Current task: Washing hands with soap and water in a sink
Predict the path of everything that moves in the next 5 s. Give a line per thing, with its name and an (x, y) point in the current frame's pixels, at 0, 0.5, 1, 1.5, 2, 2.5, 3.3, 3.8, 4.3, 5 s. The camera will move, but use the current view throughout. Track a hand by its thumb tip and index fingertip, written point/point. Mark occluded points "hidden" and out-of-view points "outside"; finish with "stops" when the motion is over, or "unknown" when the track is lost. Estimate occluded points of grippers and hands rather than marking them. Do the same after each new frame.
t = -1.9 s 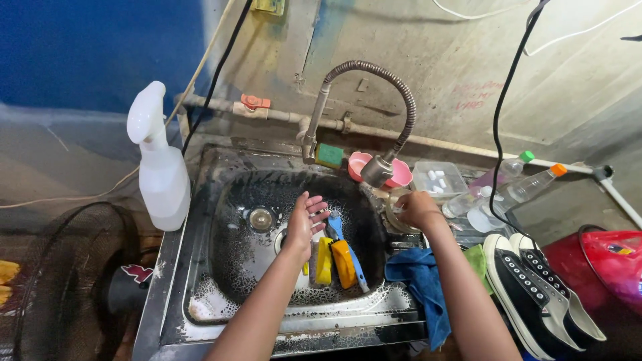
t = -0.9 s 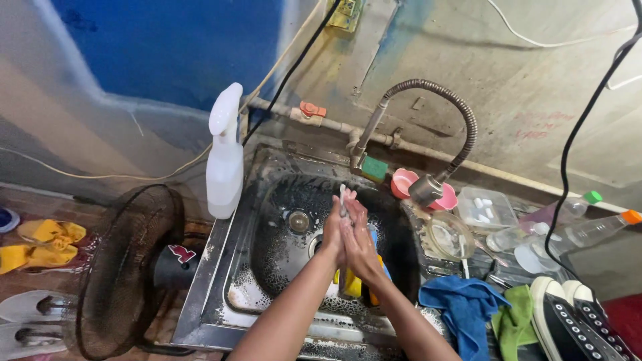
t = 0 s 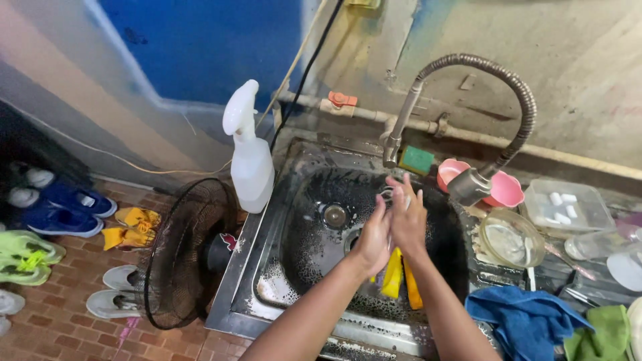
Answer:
white shoelace: (392, 197) (412, 225) (401, 214) (388, 203) (430, 219) (383, 201) (399, 193) (397, 193) (421, 210) (384, 200)
left hand: (381, 193)/(399, 193) (379, 206)/(399, 224) (372, 190)/(395, 192) (377, 198)/(395, 193) (378, 193)/(408, 216) (373, 198)/(385, 185) (392, 203)/(407, 197) (400, 203)/(412, 202) (408, 208)/(408, 230) (373, 189)/(395, 179)
right hand: (398, 188)/(386, 181) (435, 190)/(441, 200) (376, 200)/(373, 181) (407, 186)/(395, 186) (464, 185)/(449, 202) (391, 194)/(394, 168) (416, 182)/(424, 165) (406, 194)/(412, 168) (435, 184)/(431, 185) (390, 204)/(382, 200)

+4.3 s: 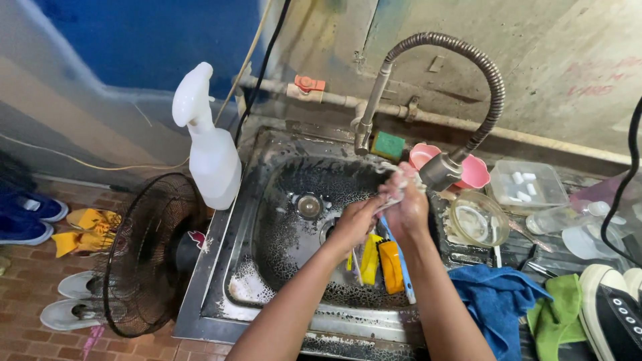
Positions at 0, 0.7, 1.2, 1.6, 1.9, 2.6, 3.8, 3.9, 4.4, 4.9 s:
white shoelace: (394, 197) (358, 188) (364, 190) (371, 188) (371, 188) (376, 199) (367, 197) (363, 200) (412, 206) (361, 186)
left hand: (382, 195)/(382, 218) (346, 177)/(368, 166) (361, 188)/(376, 181) (365, 191)/(381, 185) (370, 192)/(380, 185) (376, 190)/(382, 208) (353, 183)/(378, 177) (337, 176)/(381, 175) (370, 197)/(406, 220) (358, 181)/(378, 173)
right hand: (407, 169)/(404, 171) (363, 191)/(355, 188) (373, 179)/(365, 172) (380, 184)/(377, 169) (388, 175)/(389, 156) (399, 167)/(373, 169) (385, 176)/(376, 174) (382, 184)/(371, 186) (447, 174)/(430, 193) (389, 174)/(387, 168)

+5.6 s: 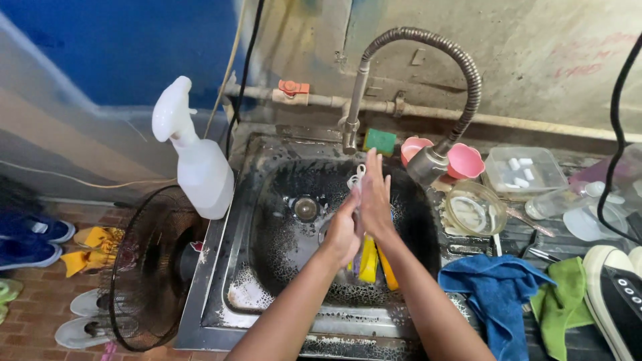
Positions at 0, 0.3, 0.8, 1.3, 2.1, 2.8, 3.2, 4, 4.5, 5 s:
white shoelace: (356, 180) (355, 187) (359, 191) (360, 179) (365, 185) (373, 193) (399, 194) (363, 196) (394, 205) (334, 192)
left hand: (351, 189)/(368, 189) (369, 199)/(369, 185) (351, 185)/(361, 186) (356, 196)/(366, 198) (371, 205)/(380, 209) (372, 199)/(381, 205) (377, 191)/(383, 203) (357, 188)/(372, 179) (364, 182)/(390, 197) (330, 173)/(345, 163)
right hand: (369, 177)/(371, 150) (375, 173)/(382, 149) (366, 183)/(355, 156) (361, 176)/(370, 151) (379, 174)/(378, 150) (381, 170)/(360, 180) (410, 167)/(410, 181) (374, 165)/(365, 172) (425, 161)/(414, 179) (328, 208)/(326, 178)

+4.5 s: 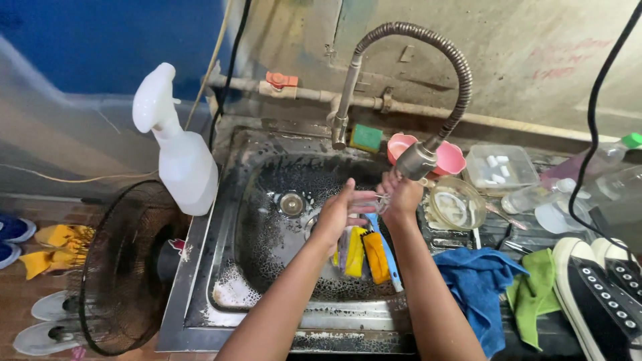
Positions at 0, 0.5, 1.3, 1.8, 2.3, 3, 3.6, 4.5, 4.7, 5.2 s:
white shoelace: (379, 202) (321, 189) (350, 188) (346, 194) (343, 189) (358, 197) (348, 189) (352, 202) (339, 197) (342, 194)
left hand: (351, 179)/(376, 194) (316, 170)/(331, 159) (358, 189)/(366, 182) (342, 189)/(356, 203) (338, 181)/(368, 194) (324, 174)/(361, 179) unknown
right hand: (409, 158)/(399, 176) (316, 205)/(314, 174) (367, 172)/(362, 156) (355, 180)/(342, 165) (353, 173)/(362, 143) (377, 164)/(368, 176) (353, 181)/(356, 152) (356, 174)/(342, 192) (346, 180)/(334, 163) (355, 178)/(350, 151)

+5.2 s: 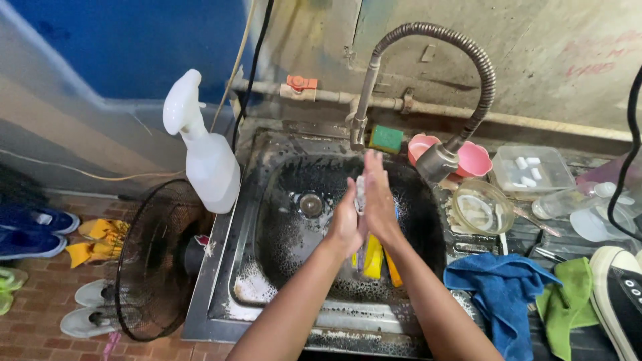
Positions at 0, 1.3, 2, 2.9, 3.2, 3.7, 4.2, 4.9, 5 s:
white shoelace: (360, 194) (395, 199) (341, 197) (403, 202) (358, 189) (370, 182) (398, 197) (364, 184) (365, 186)
left hand: (337, 183)/(365, 177) (391, 193)/(384, 222) (346, 174)/(357, 174) (373, 188)/(394, 204) (340, 182)/(364, 186) (351, 183)/(367, 178) (359, 181)/(384, 190) (351, 187)/(356, 175) (360, 190)/(363, 179)
right hand: (372, 177)/(368, 151) (415, 167)/(415, 180) (340, 199)/(342, 167) (438, 163)/(418, 180) (364, 188)/(356, 161) (374, 163)/(377, 139) (419, 162)/(411, 180) (371, 169)/(373, 144) (355, 182)/(358, 158)

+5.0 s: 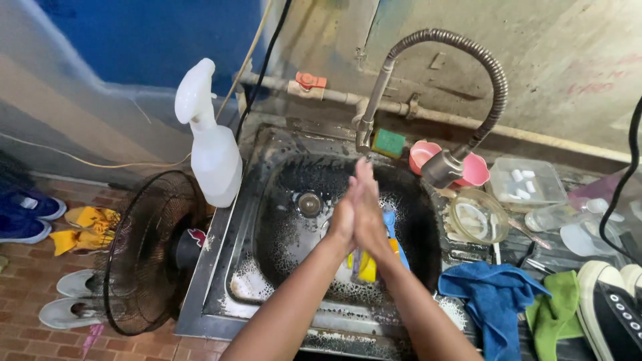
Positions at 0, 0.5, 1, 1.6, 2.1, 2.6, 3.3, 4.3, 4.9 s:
white shoelace: (368, 188) (370, 196) (362, 195) (403, 205) (380, 203) (408, 202) (432, 195) (406, 188) (395, 194)
left hand: (362, 191)/(366, 181) (372, 201)/(383, 209) (361, 179)/(384, 186) (344, 175)/(367, 197) (360, 172)/(337, 169) (372, 143)/(388, 155) (450, 153)/(449, 158) (405, 175)/(407, 173) (393, 169)/(396, 179)
right hand: (360, 183)/(363, 159) (387, 176)/(370, 173) (374, 175)/(372, 154) (419, 174)/(408, 197) (386, 184)/(371, 192) (423, 188)/(410, 194) (438, 173)/(398, 172) (396, 173)/(378, 158) (408, 173)/(394, 185)

